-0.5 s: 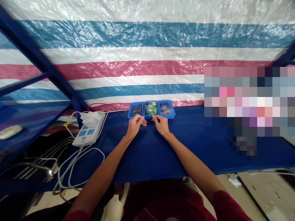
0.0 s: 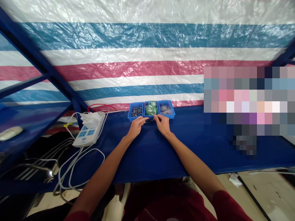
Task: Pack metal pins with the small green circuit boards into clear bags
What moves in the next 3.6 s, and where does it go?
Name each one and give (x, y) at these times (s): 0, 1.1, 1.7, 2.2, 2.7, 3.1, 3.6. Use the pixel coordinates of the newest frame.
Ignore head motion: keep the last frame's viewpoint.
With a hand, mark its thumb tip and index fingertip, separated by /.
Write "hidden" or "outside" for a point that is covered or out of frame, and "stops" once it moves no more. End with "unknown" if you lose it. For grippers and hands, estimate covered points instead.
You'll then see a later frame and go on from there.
left hand: (145, 120)/(149, 119) (146, 120)/(147, 122) (144, 117)/(141, 120) (147, 120)/(145, 120) (139, 115)/(141, 115) (144, 118)/(145, 117) (146, 123)/(146, 122)
right hand: (154, 115)/(153, 121) (150, 119)/(150, 120) (152, 116)/(151, 123) (151, 117)/(151, 121) (151, 118)/(149, 120) (153, 121)/(151, 122) (153, 121)/(150, 123)

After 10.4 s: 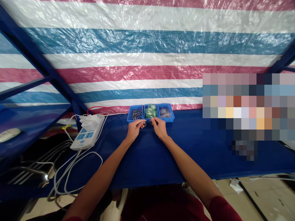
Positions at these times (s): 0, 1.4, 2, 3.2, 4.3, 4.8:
right hand: (152, 118)/(150, 122) (152, 118)/(150, 122) (148, 123)/(147, 125) stops

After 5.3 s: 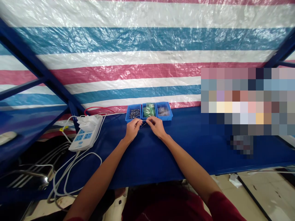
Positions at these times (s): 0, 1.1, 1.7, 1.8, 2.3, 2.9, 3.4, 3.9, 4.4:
left hand: (141, 121)/(142, 125) (143, 121)/(143, 121) (142, 121)/(145, 119) (141, 120)/(145, 119) (143, 121)/(144, 119) (136, 116)/(137, 115) (144, 126)/(143, 126) (144, 123)/(145, 124) (145, 121)/(144, 121)
right hand: (147, 120)/(146, 122) (146, 119)/(147, 124) (151, 115)/(149, 123) (152, 115)/(150, 122) (146, 120)/(146, 124) stops

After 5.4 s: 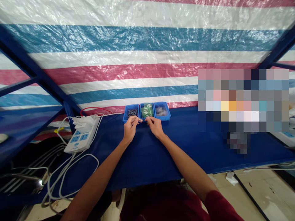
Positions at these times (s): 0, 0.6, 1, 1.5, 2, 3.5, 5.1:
left hand: (139, 119)/(140, 119) (142, 122)/(142, 121) (133, 113)/(133, 113) (144, 124)/(145, 121) (141, 122)/(141, 126) (138, 119)/(140, 119) (136, 119)/(137, 118)
right hand: (146, 117)/(145, 123) (143, 121)/(143, 125) (151, 122)/(149, 123) (147, 124)/(147, 123) (144, 121)/(144, 124) (149, 116)/(148, 124) (147, 118)/(146, 123)

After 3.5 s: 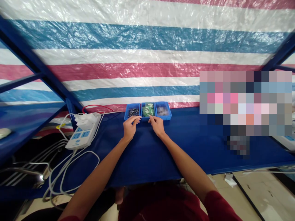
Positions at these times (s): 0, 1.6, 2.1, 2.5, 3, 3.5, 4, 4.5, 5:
bunch of small clear plastic bags: (162, 110) (162, 110) (162, 110) (162, 111) (163, 112) (162, 112) (162, 111) (151, 116) (145, 135)
left hand: (140, 118)/(142, 118) (137, 118)/(138, 117) (138, 118)/(139, 117) (138, 118)/(139, 118) (138, 118)/(138, 118) (138, 119)/(138, 118) (138, 119)/(139, 118) (134, 115)/(136, 112) (144, 124)/(143, 119)
right hand: (150, 116)/(149, 123) (148, 117)/(147, 122) (163, 113)/(155, 106) unknown

